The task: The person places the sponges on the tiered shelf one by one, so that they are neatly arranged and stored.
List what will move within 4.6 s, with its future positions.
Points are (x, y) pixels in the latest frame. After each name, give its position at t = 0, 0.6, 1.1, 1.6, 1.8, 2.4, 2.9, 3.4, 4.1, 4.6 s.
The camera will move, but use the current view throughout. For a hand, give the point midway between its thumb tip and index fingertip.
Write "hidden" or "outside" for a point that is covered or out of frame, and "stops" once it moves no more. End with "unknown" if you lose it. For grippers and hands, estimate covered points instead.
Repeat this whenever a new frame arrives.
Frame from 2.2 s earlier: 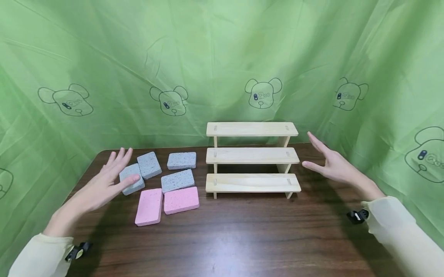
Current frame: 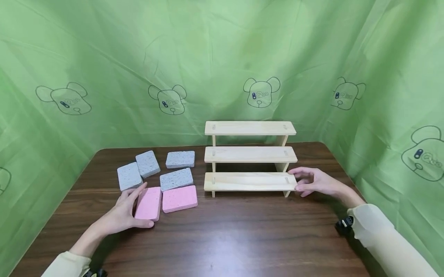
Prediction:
pink rectangular sponge: (148, 204) (148, 201) (145, 198) (144, 198) (144, 197) (142, 197) (143, 197) (143, 195) (145, 189) (153, 173)
left hand: (146, 204) (144, 200) (136, 200) (134, 205) (133, 204) (132, 203) (131, 203) (131, 201) (133, 193) (141, 178)

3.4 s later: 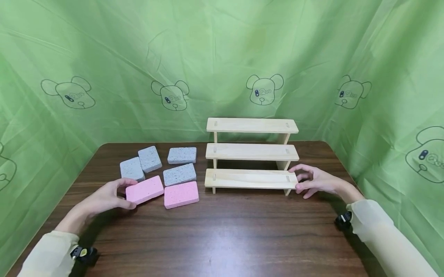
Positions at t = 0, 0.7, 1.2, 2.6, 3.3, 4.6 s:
pink rectangular sponge: (145, 190) (146, 184) (154, 169) (184, 157) (208, 153) (264, 117)
left hand: (133, 195) (134, 188) (142, 173) (173, 161) (195, 156) (252, 115)

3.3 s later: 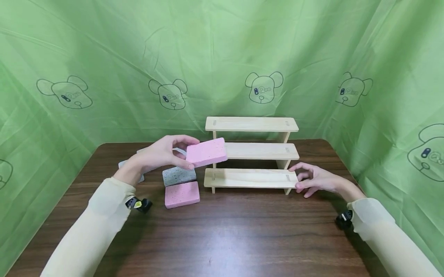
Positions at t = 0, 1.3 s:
pink rectangular sponge: (207, 152) (263, 116)
left hand: (194, 156) (251, 114)

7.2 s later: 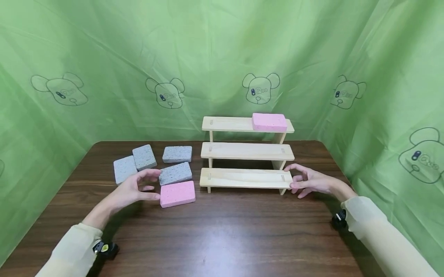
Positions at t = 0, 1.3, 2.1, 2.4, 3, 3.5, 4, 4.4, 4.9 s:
pink rectangular sponge: (178, 194) (178, 194) (178, 195) (177, 192) (177, 188) (176, 185) (176, 183) (180, 182) (179, 174)
left hand: (158, 186) (160, 195) (162, 199) (162, 197) (162, 192) (161, 190) (161, 187) (164, 185) (163, 176)

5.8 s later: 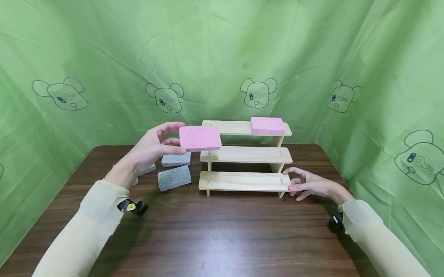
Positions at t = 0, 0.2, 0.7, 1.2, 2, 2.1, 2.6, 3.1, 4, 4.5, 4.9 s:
pink rectangular sponge: (201, 138) (207, 135) (224, 124) (230, 119) (228, 122) (229, 122) stops
left hand: (183, 139) (191, 134) (210, 122) (217, 116) (215, 116) stops

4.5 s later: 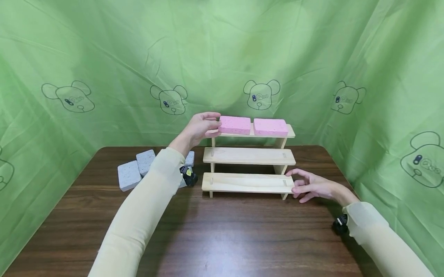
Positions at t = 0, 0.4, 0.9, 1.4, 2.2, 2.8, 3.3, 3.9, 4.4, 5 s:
left hand: (220, 119) (216, 119) (202, 123) (177, 133) (157, 165) (155, 169) (161, 174) (163, 176) stops

